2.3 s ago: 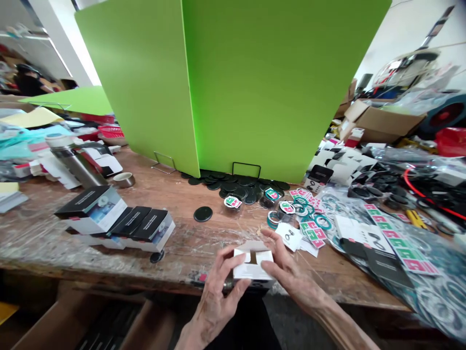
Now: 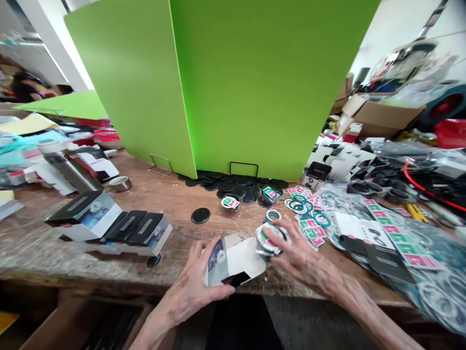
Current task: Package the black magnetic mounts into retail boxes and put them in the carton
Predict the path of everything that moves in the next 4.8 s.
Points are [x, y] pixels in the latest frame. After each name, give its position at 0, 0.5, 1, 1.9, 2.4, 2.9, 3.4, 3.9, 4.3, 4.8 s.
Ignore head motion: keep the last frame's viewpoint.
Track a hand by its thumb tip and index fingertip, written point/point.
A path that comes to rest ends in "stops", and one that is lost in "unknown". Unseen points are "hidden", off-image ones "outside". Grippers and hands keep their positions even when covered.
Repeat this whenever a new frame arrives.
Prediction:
black and white retail box: [233, 262] [236, 268] [245, 252] [253, 257] [253, 257] [253, 257] [252, 257] [256, 262] stops
bagged magnetic mount with white ring: [269, 240] [250, 268] [251, 265] [253, 260] [253, 260] [253, 260] hidden hidden hidden hidden
black round disc: [200, 215] [200, 215] [200, 215] [204, 215] [232, 208] [279, 215] [246, 261] [251, 269] hidden hidden
white instruction leaflet: [288, 235] [288, 235] [288, 235] [286, 235] [274, 217] [297, 209] hidden hidden hidden hidden
left hand: [228, 285]/[224, 237] [235, 295]/[237, 245] [246, 271]/[227, 238] [210, 217]/[207, 212] [229, 203]/[231, 205] [246, 236]/[241, 221] [245, 261]/[241, 241] [245, 273]/[246, 255] [245, 278]/[243, 253] [239, 274]/[249, 260]
right hand: [278, 256]/[266, 231] [251, 290]/[244, 255] [252, 264]/[239, 263] [292, 234]/[293, 229] [281, 215]/[281, 217] [285, 221]/[282, 217] [262, 257]/[249, 242] [271, 263]/[271, 241] [265, 278]/[261, 256] [269, 274]/[257, 255]

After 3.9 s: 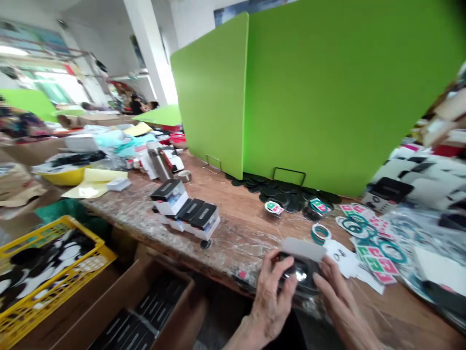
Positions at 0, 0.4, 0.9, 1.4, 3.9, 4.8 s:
black and white retail box: [299, 270] [295, 271] [295, 269] [251, 242] [222, 220] [222, 220]
black and white retail box: [446, 284] [446, 284] [446, 284] [446, 284] outside [314, 315]
left hand: [290, 276]/[292, 259] [290, 281]/[289, 256] [283, 276]/[295, 265] [251, 253]/[251, 241] [321, 281]/[313, 269] [292, 281]/[290, 279]
right hand: [319, 277]/[319, 254] [312, 290]/[310, 266] [316, 287]/[305, 263] [268, 257]/[264, 237] [452, 327]/outside [346, 312]/[320, 277]

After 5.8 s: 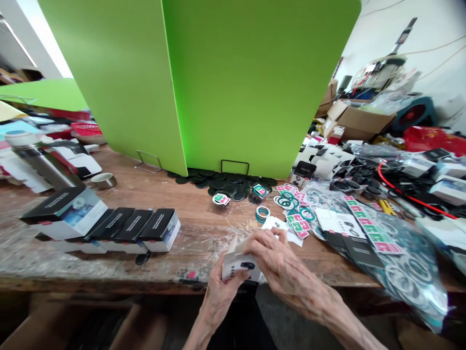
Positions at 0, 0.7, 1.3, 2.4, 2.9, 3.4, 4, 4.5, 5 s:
black and white retail box: [244, 268] [233, 262] [239, 260] [232, 275] [221, 260] [214, 249] [225, 258] [233, 245] [234, 245]
bagged magnetic mount with teal ring: [259, 193] [259, 193] [259, 193] [259, 193] [259, 193] [260, 191] [244, 255] [241, 237] [238, 244]
left hand: [246, 270]/[242, 259] [221, 250]/[225, 250] [230, 273]/[230, 255] [207, 246]/[215, 247] unknown
right hand: [270, 258]/[249, 263] [243, 271]/[233, 265] [251, 257]/[250, 229] [254, 283]/[236, 268] [254, 203]/[255, 190] [257, 195]/[257, 184] [247, 275]/[235, 247] [253, 239]/[247, 226] [251, 242]/[237, 232]

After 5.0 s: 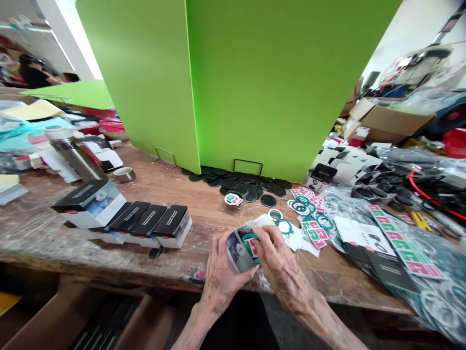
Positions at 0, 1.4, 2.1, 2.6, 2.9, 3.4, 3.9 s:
black and white retail box: [246, 249] [263, 249] [263, 249] [263, 249] [264, 249] [264, 249] [266, 252]
bagged magnetic mount with teal ring: [251, 248] [263, 251] [263, 251] [263, 251] hidden hidden hidden
black round disc: hidden [247, 188] [258, 185] [297, 202] [265, 252] [262, 253] hidden
white instruction leaflet: [293, 237] [293, 234] [302, 209] [312, 197] hidden hidden hidden
left hand: [251, 264]/[233, 232] [249, 188]/[243, 185] [261, 178]/[258, 181] [264, 204]/[263, 202] [257, 253]/[254, 236] [255, 254]/[252, 236] [255, 260]/[257, 244]
right hand: [266, 248]/[251, 236] [290, 237]/[292, 225] [309, 209]/[307, 211] [301, 207]/[298, 206] [282, 249]/[266, 245] [270, 256]/[263, 239] [284, 255]/[283, 235]

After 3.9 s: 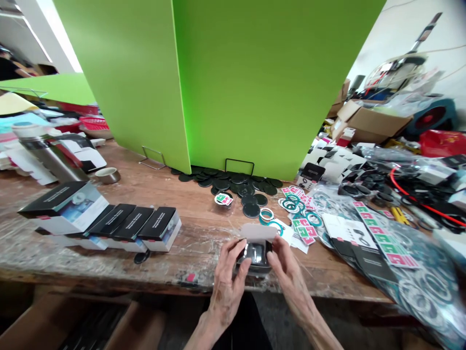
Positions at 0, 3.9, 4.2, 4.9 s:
black and white retail box: [256, 253] [102, 206] stops
black and white retail box: [355, 242] [370, 248] [268, 290] [257, 305]
right hand: [274, 255]/[273, 235] [371, 268]/[361, 263] [273, 297]/[259, 272] [280, 302]/[262, 284]

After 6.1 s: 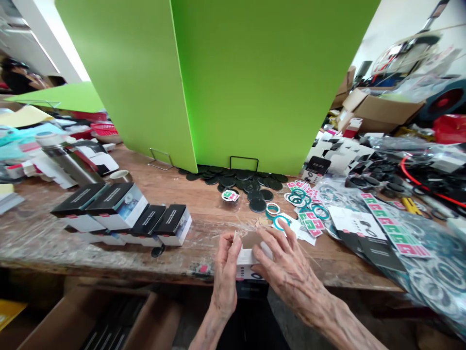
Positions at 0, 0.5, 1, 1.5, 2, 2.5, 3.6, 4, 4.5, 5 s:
black and white retail box: [251, 255] [251, 256] [254, 258] [258, 260] [247, 266] [215, 258] [229, 260] [238, 256] [239, 247] [257, 244]
bagged magnetic mount with white ring: [230, 196] [230, 196] [230, 196] [230, 196] [230, 196] [230, 196] [251, 256] [248, 252] [236, 251] [257, 246]
left hand: [237, 239]/[240, 242] [240, 268]/[240, 248] [246, 270]/[242, 245] [251, 273]/[247, 246] [222, 241]/[231, 245] [210, 274]/[195, 242] [227, 284]/[229, 238] [238, 275]/[235, 236] [242, 269]/[235, 236] [241, 213]/[238, 207]
right hand: [259, 260]/[252, 252] [271, 263]/[256, 248] [265, 262]/[257, 245] [268, 248]/[263, 246] [274, 270]/[261, 263] unknown

